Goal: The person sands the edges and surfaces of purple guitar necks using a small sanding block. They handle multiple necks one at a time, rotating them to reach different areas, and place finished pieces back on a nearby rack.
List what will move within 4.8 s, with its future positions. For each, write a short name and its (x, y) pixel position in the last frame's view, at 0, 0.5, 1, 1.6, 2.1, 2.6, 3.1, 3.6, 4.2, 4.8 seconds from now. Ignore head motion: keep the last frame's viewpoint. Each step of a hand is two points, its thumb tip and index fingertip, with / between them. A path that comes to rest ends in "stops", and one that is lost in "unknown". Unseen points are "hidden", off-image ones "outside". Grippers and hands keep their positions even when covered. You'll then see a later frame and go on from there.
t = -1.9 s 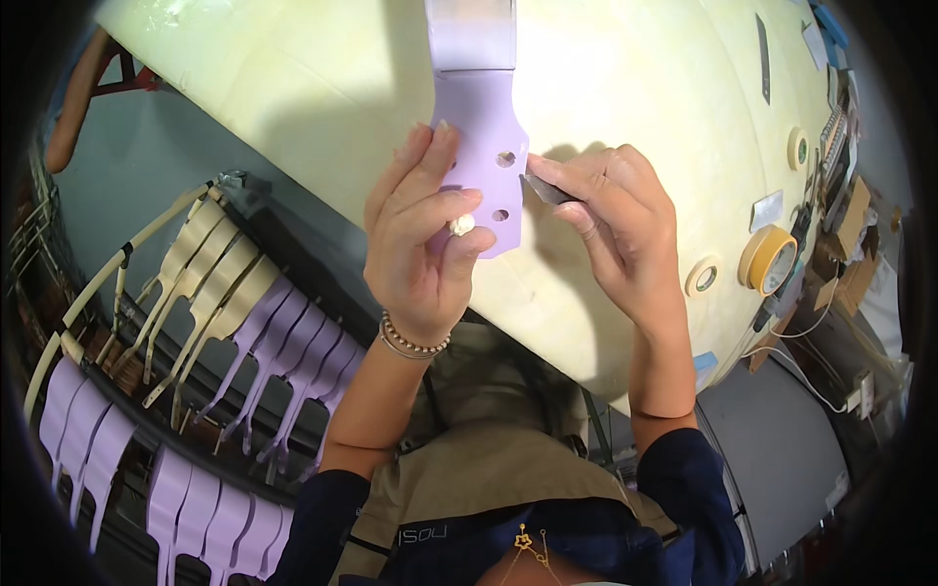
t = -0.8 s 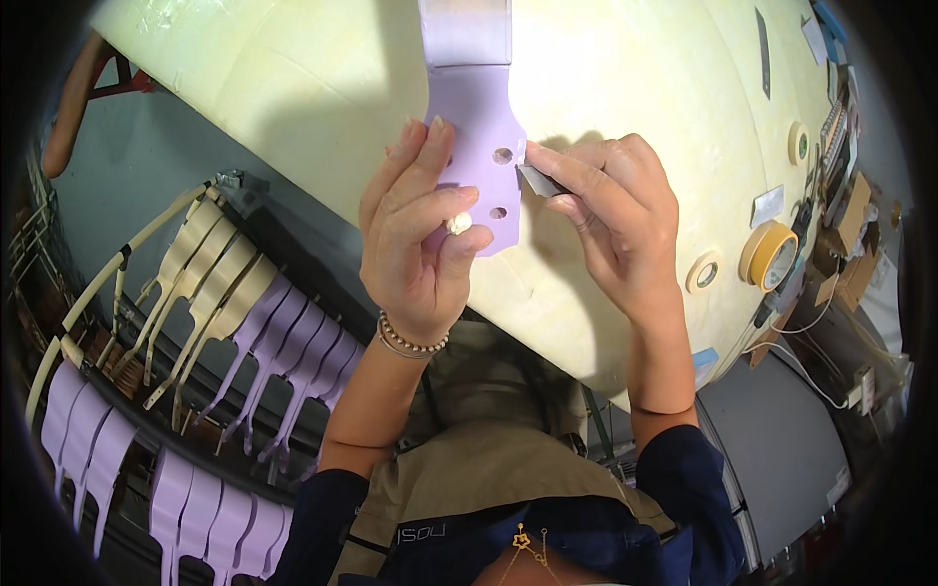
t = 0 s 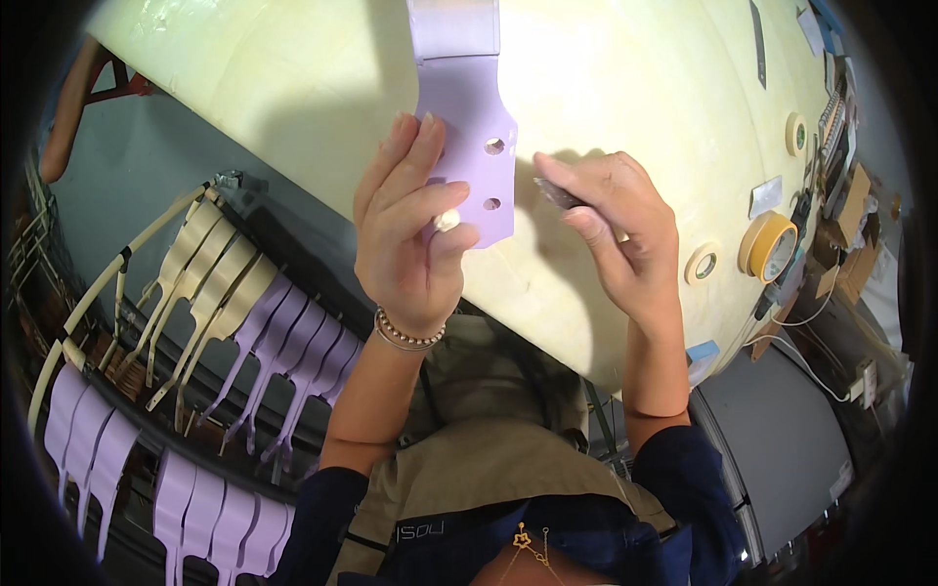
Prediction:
purple ukulele: (465, 114) (461, 134) (461, 134) (461, 134) (501, 142) (485, 124) (460, 103) (442, 100) (432, 58) outside
metal scraper blade: (557, 193) (559, 281) (521, 315) (562, 315) (651, 285) (624, 283) (626, 269) (633, 164) (571, 155) (720, 202)
small cream filler stick: (446, 221) (470, 269) (491, 310) (474, 310) (439, 304) (400, 375) (381, 387) (369, 383) (362, 395) (481, 425)
left hand: (488, 226)/(456, 186) (480, 288)/(473, 248) (500, 315)/(504, 283) (479, 308)/(478, 284) (378, 297)/(468, 252) (289, 391)/(412, 323) (285, 412)/(391, 343) (285, 402)/(387, 339) (270, 408)/(370, 364) (396, 460)/(502, 377)
right hand: (551, 215)/(541, 159) (568, 277)/(552, 280) (521, 322)/(539, 316) (568, 310)/(552, 313) (657, 291)/(626, 252) (624, 292)/(610, 256) (625, 291)/(591, 225) (665, 188)/(598, 153) (578, 184)/(570, 160) (752, 204)/(717, 182)

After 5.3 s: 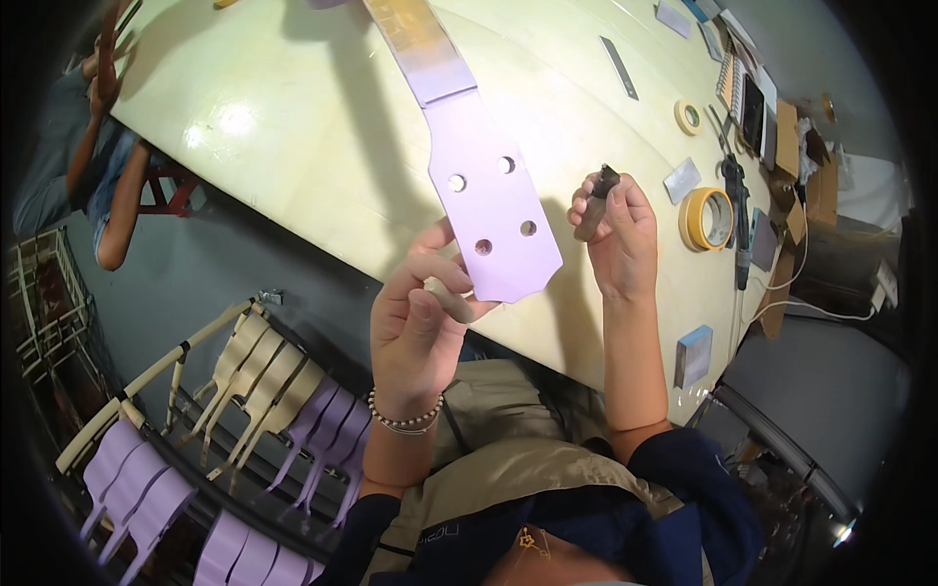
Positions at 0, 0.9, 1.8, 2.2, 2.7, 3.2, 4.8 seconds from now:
purple ukulele: (459, 125) (459, 116) (451, 156) (442, 202) (446, 214) (450, 223) (453, 226)
metal scraper blade: (598, 199) (590, 212) (564, 225) (494, 250) (483, 247) stops
small cream filler stick: (448, 299) (444, 296) (447, 291) (437, 278) (443, 293) stops
left hand: (413, 294)/(471, 285) (385, 287)/(460, 275) (423, 285)/(460, 274) (440, 274)/(449, 268) (456, 290)/(452, 277) stops
right hand: (616, 185)/(597, 189) (605, 192)/(589, 202) (565, 231)/(554, 215) (506, 261)/(496, 237) (498, 255)/(487, 234) stops

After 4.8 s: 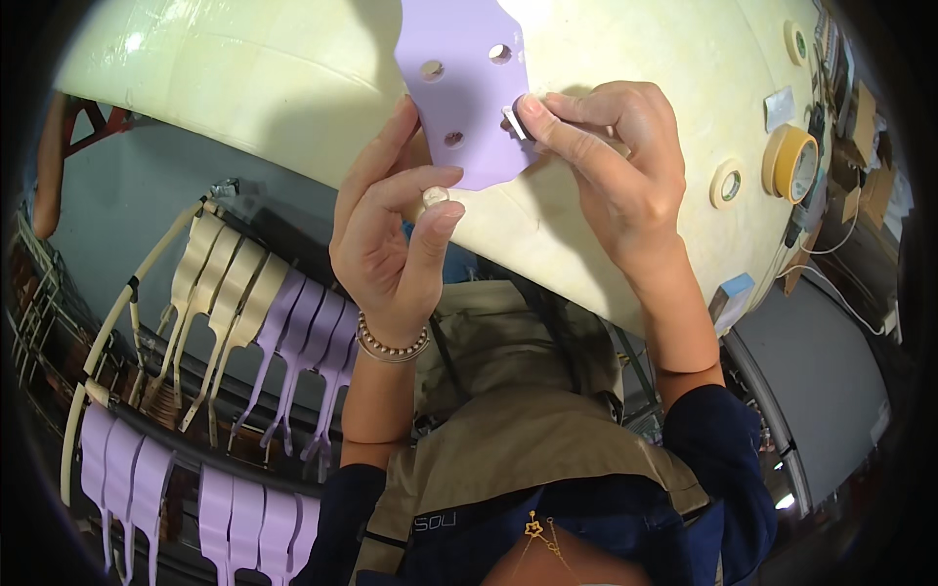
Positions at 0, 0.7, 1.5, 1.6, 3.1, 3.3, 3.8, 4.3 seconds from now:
purple ukulele: (465, 85) hidden hidden hidden hidden outside (199, 579) (182, 534)
metal scraper blade: (516, 122) (736, 122) (777, 163) stops
small cream filler stick: (434, 199) (660, 121) (777, 102) stops
left hand: (456, 198)/(450, 169) (669, 142)/(659, 107) unknown
right hand: (546, 138)/(524, 109) (726, 127)/(733, 111) (736, 254)/(754, 236) (740, 260)/(756, 247) (181, 91)/(203, 126) (185, 103)/(206, 136) (148, 110)/(170, 133) (135, 136)/(154, 152)

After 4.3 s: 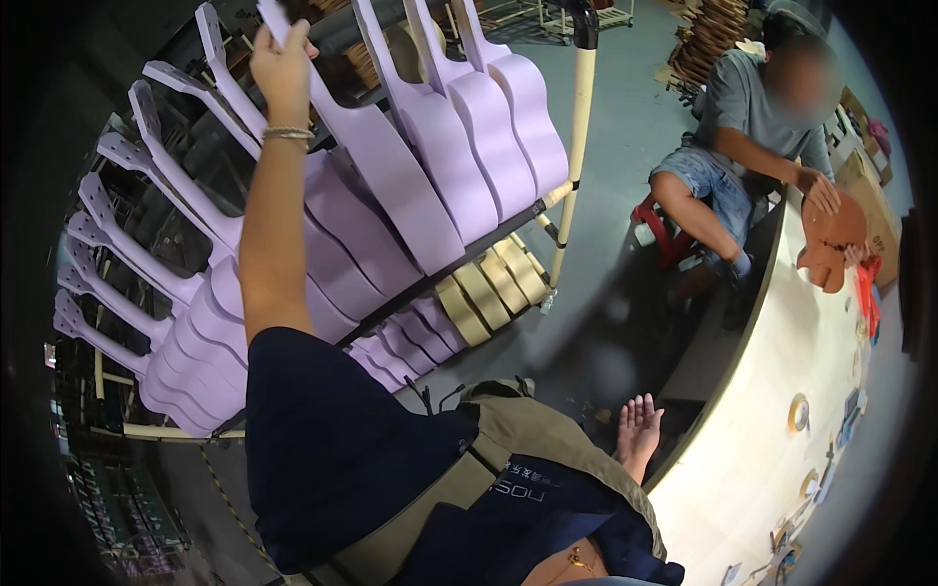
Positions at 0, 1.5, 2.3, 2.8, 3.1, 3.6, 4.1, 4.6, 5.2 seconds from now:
purple ukulele: (381, 168) (556, 404) hidden hidden hidden hidden hidden hidden hidden
purple ukulele: hidden (660, 467) (674, 502) (662, 506) (651, 513) (667, 528) (654, 520) stops
metal scraper blade: outside outside outside outside outside (672, 543) (684, 526) stops
left hand: (299, 25)/(286, 14) (691, 341)/(697, 326) (737, 411)/(730, 427) (734, 414)/(724, 436) (717, 440)/(701, 453) (716, 484)/(714, 482) (701, 492)/(708, 488) stops
right hand: (663, 408)/(645, 393) (655, 525)/(650, 493) (606, 578)/(608, 569) outside outside (672, 545)/(674, 545) (682, 522)/(693, 530) stops

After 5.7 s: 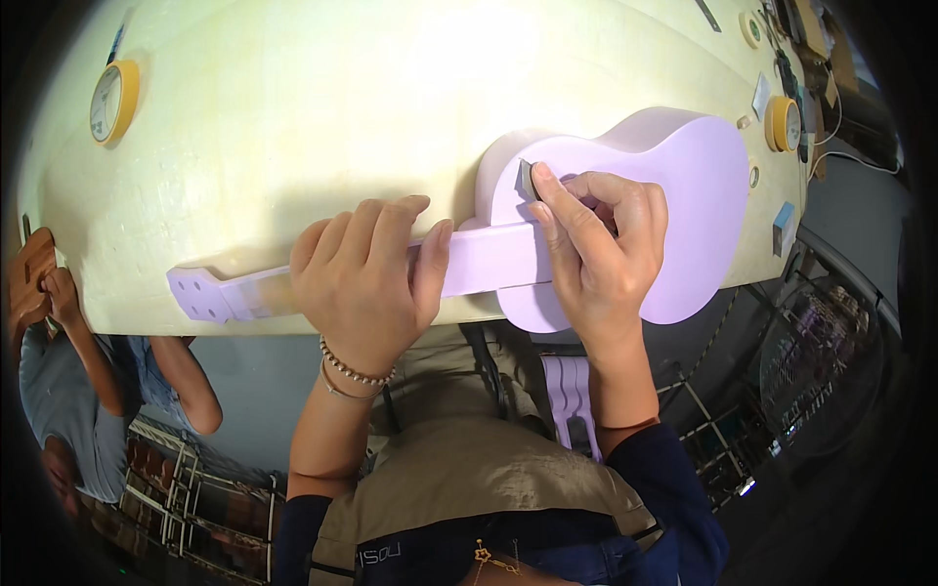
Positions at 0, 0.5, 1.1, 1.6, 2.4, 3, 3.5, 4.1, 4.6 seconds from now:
purple ukulele: (542, 249) (543, 249) (545, 249) (576, 218) (598, 280) (495, 267) (561, 288) (664, 307) (656, 257)
metal scraper blade: (528, 179) (529, 177) (528, 179) (768, 246) (726, 195) (760, 250) (766, 242) (710, 220) hidden
left hand: (436, 220)/(418, 207) (439, 219)/(421, 206) (439, 221)/(419, 206) (408, 302)/(418, 276) outside/(267, 513) (159, 434)/(150, 366) (150, 471)/(148, 420) unknown
right hand: (536, 208)/(541, 168) (536, 206)/(541, 166) (537, 209)/(539, 166) (778, 237)/(764, 225) (727, 188)/(713, 185) (773, 224)/(749, 215) (777, 226)/(761, 215) (737, 186)/(721, 159) (657, 149)/(640, 128)

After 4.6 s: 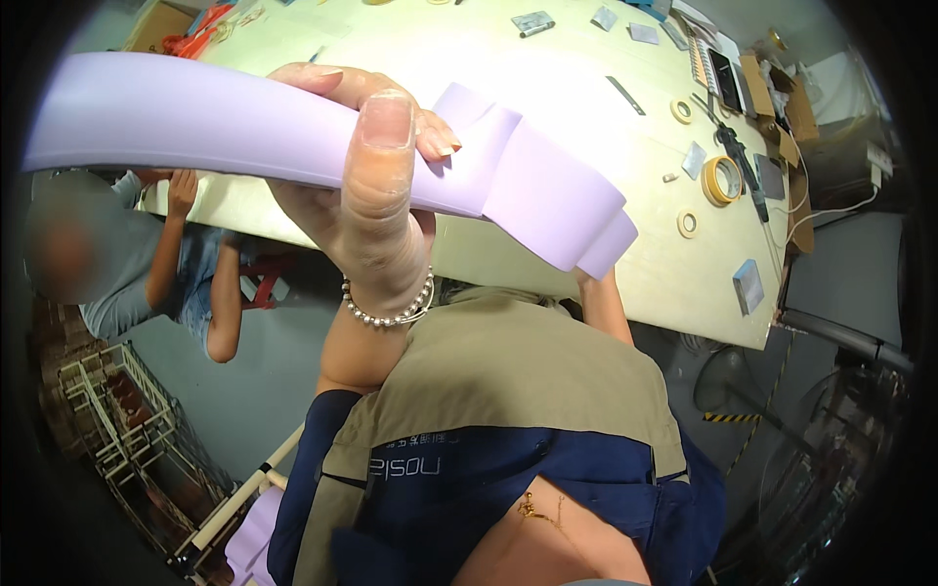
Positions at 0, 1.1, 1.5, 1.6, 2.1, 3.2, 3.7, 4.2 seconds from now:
purple ukulele: (491, 168) (467, 157) (470, 162) (478, 162) (487, 157) (455, 209) (453, 218) (449, 231)
metal scraper blade: hidden hidden hidden hidden (657, 243) (562, 232) (563, 231) (556, 235)
left hand: (386, 113)/(312, 63) (343, 130)/(361, 118) (346, 134)/(359, 126) (351, 131)/(362, 123) (334, 138)/(350, 140) (358, 168)/(369, 170) (356, 170)/(369, 173) (354, 173)/(378, 171)
right hand: (592, 200)/(585, 190) (652, 224)/(645, 222) (658, 228)/(645, 228) (658, 230)/(646, 229) (678, 232)/(661, 228) (567, 253)/(567, 217) (573, 256)/(571, 214) (578, 255)/(570, 221)

